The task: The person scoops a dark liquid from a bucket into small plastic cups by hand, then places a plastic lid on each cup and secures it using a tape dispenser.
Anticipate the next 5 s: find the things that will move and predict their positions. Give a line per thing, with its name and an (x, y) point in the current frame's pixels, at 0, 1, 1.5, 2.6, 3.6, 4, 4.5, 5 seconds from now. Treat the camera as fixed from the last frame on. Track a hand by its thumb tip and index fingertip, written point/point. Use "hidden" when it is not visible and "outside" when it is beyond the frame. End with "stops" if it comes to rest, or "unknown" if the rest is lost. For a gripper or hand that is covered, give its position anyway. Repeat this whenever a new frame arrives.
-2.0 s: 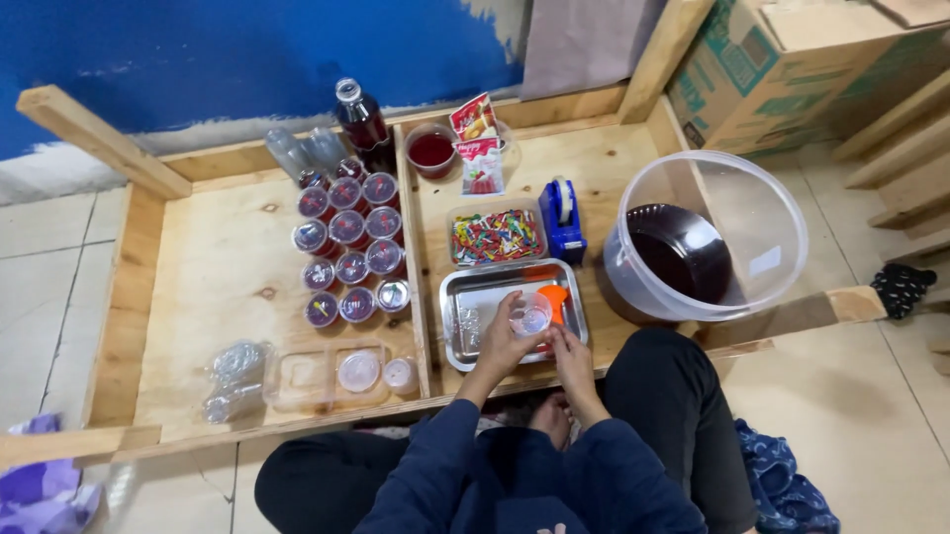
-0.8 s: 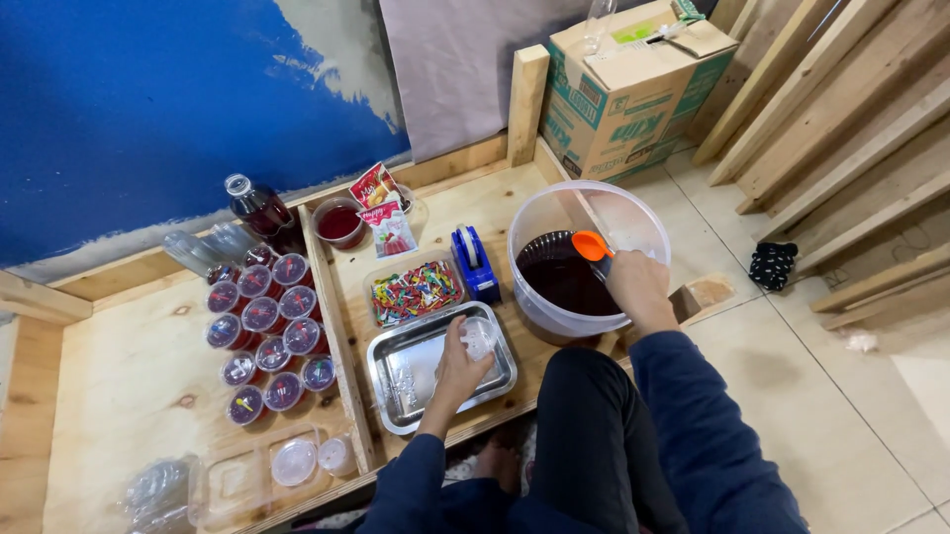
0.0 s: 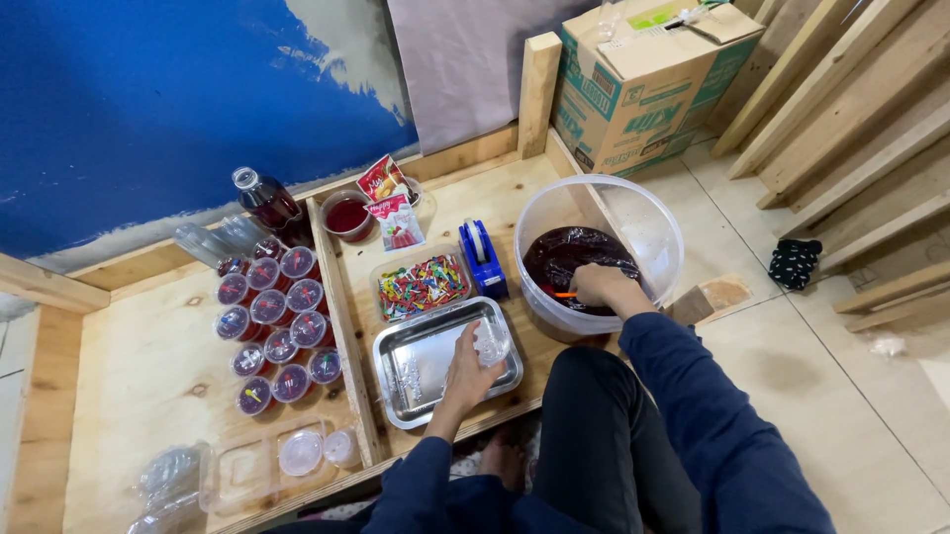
orange plastic ladle: (566, 295) (559, 289) (556, 285) (591, 315) (566, 296) (598, 267) (614, 264) (597, 271)
small clear plastic cup: (490, 341) (493, 342) (492, 341) (508, 327) (489, 340) (482, 346) (479, 347) (461, 353)
left hand: (505, 364)/(478, 321) (507, 361)/(480, 319) (506, 361)/(479, 319) (525, 348)/(491, 304) (506, 357)/(474, 318) (498, 366)/(466, 328) (496, 365)/(461, 329) (477, 366)/(444, 335)
right hand: (581, 292)/(576, 292) (597, 277)/(599, 285) (568, 281)/(569, 280) (602, 299)/(600, 299) (571, 290)/(569, 285) (603, 265)/(602, 259) (659, 251)/(653, 249) (667, 259)/(660, 260)

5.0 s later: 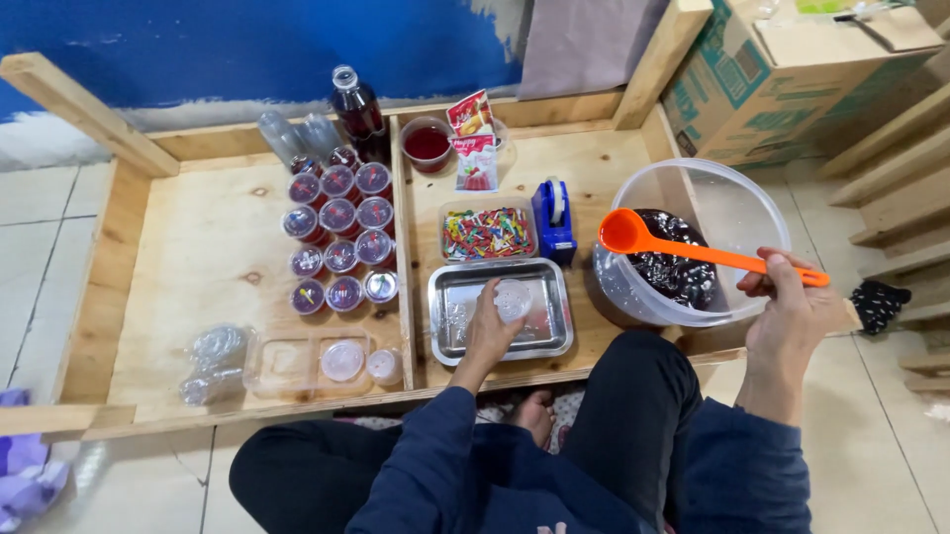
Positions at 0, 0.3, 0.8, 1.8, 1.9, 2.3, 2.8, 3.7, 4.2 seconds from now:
orange plastic ladle: (692, 252) (607, 278) (550, 295) (619, 283) (671, 266) (660, 275) (701, 274) (570, 299) (535, 318)
right hand: (777, 257)/(767, 256) (672, 276)/(667, 267) (594, 306)/(589, 298) (682, 330)/(677, 318) (740, 321)/(737, 308) (686, 275)/(681, 270) (773, 285)/(757, 282) (630, 304)/(621, 298) (566, 357)/(561, 348)

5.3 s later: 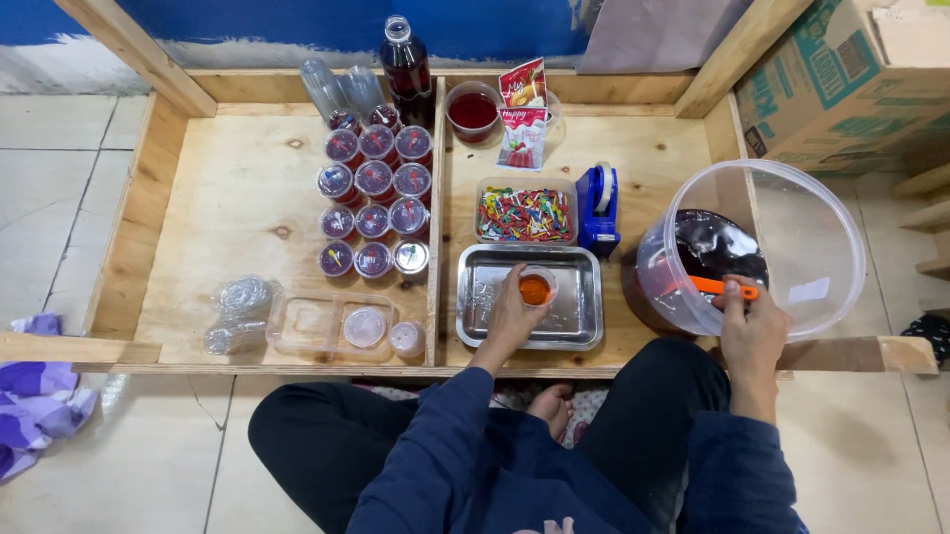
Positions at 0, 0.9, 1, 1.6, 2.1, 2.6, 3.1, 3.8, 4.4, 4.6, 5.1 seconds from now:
orange plastic ladle: (710, 286) (786, 288) (757, 285) (599, 293) (606, 309) (636, 302) (729, 277) (770, 289) (669, 290) (610, 298) (583, 305)
right hand: (735, 283)/(727, 279) (896, 322)/(877, 316) (861, 317)/(845, 308) (650, 320)/(643, 310) (654, 365)/(648, 355) (696, 360)/(694, 345) (779, 291)/(774, 283) (860, 316)/(831, 315) (755, 308)/(743, 300) (678, 312)/(670, 304) (621, 349)/(619, 340)

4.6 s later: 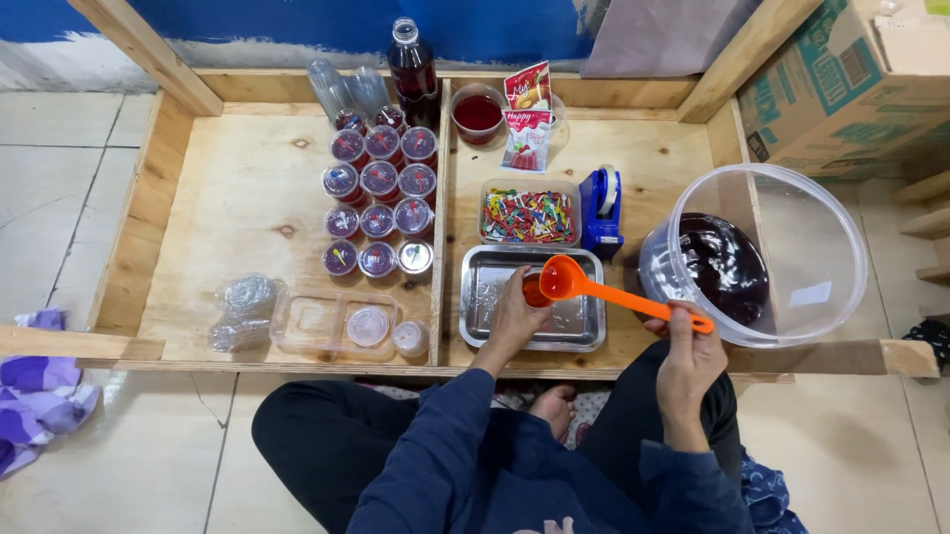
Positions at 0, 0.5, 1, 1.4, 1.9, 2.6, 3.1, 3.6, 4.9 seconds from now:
orange plastic ladle: (612, 295) (581, 303) (583, 322) (586, 310) (568, 318) (577, 301) stops
small clear plastic cup: (536, 291) (535, 292) (534, 296) (534, 298) (525, 302) (528, 312) (534, 301) (525, 300) (525, 300)
left hand: (554, 310)/(529, 266) (552, 312)/(525, 270) (554, 311)/(531, 274) (554, 314)/(525, 275) (543, 319)/(516, 279) (535, 333)/(515, 295) (536, 333)/(517, 294) (525, 339)/(511, 289) (397, 314)/(389, 308)
right hand: (679, 308)/(671, 301) (622, 345)/(620, 336) (620, 391)/(617, 382) (605, 364)/(603, 353) (591, 364)/(570, 346) (547, 331)/(540, 304) (540, 329)/(536, 302) (546, 325)/(546, 298) (416, 328)/(420, 314)

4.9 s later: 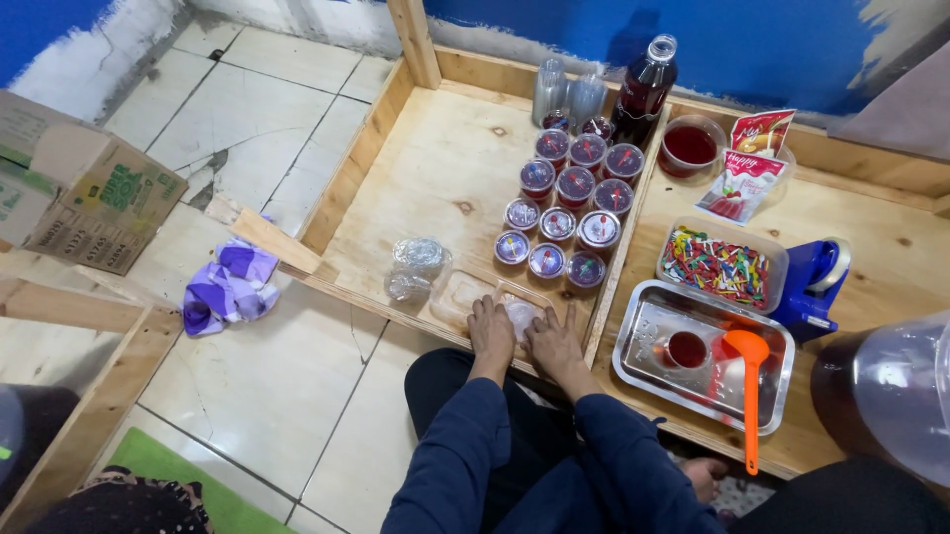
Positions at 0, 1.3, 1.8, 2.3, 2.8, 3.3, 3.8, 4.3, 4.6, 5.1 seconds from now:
small clear plastic cup: (684, 350) (684, 350) (684, 350) (684, 350) (662, 368) (667, 361) (672, 352) stops
clear round plastic lid: hidden (671, 359) (645, 351) (632, 346) (636, 346) stops
left hand: (508, 323)/(502, 315) (629, 357)/(630, 347) (621, 353)/(618, 333) (618, 346)/(615, 328) (627, 358)/(627, 326) (623, 359)/(632, 324) (621, 350)/(635, 326) (620, 337)/(640, 323) (616, 341)/(625, 323) (619, 340)/(621, 335)
right hand: (522, 344)/(529, 331) (687, 345)/(664, 340) (662, 349)/(661, 331) (660, 350)/(658, 334) (651, 353)/(658, 330) (638, 367)/(653, 330) (635, 365)/(653, 328) (634, 358)/(659, 325) (648, 360)/(665, 342) (635, 368)/(651, 326)

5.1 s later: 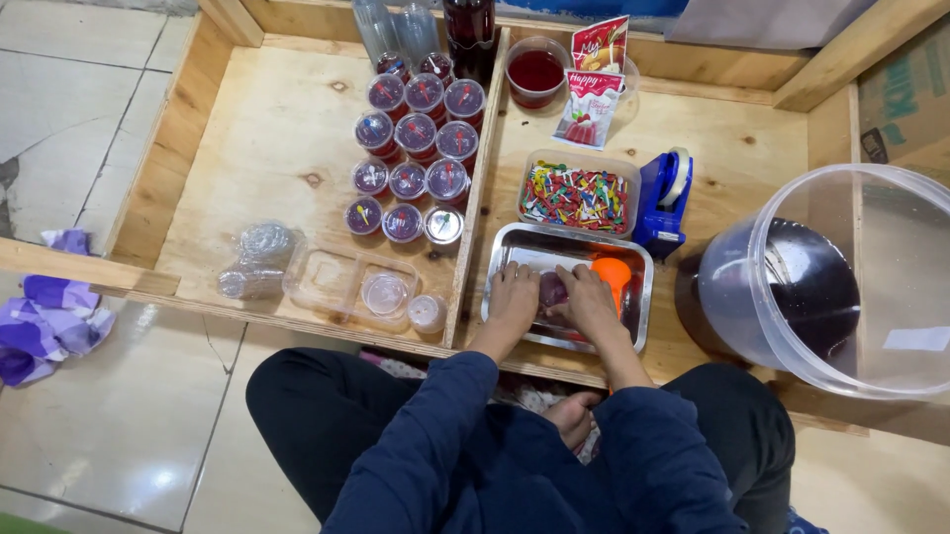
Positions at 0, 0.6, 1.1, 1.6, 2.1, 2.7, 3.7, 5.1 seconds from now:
left hand: (531, 288)/(533, 282) (527, 282)/(535, 278) (550, 307)/(538, 276) (535, 297)/(540, 283) (535, 283)/(547, 274) (542, 304)/(541, 272) (537, 281)/(546, 275) (533, 295)/(545, 275)
right hand: (550, 311)/(559, 268) (550, 313)/(562, 270) (559, 314)/(562, 267) (557, 314)/(560, 276) (552, 310)/(573, 290) (561, 306)/(559, 265) (546, 310)/(570, 290) (546, 319)/(563, 272)

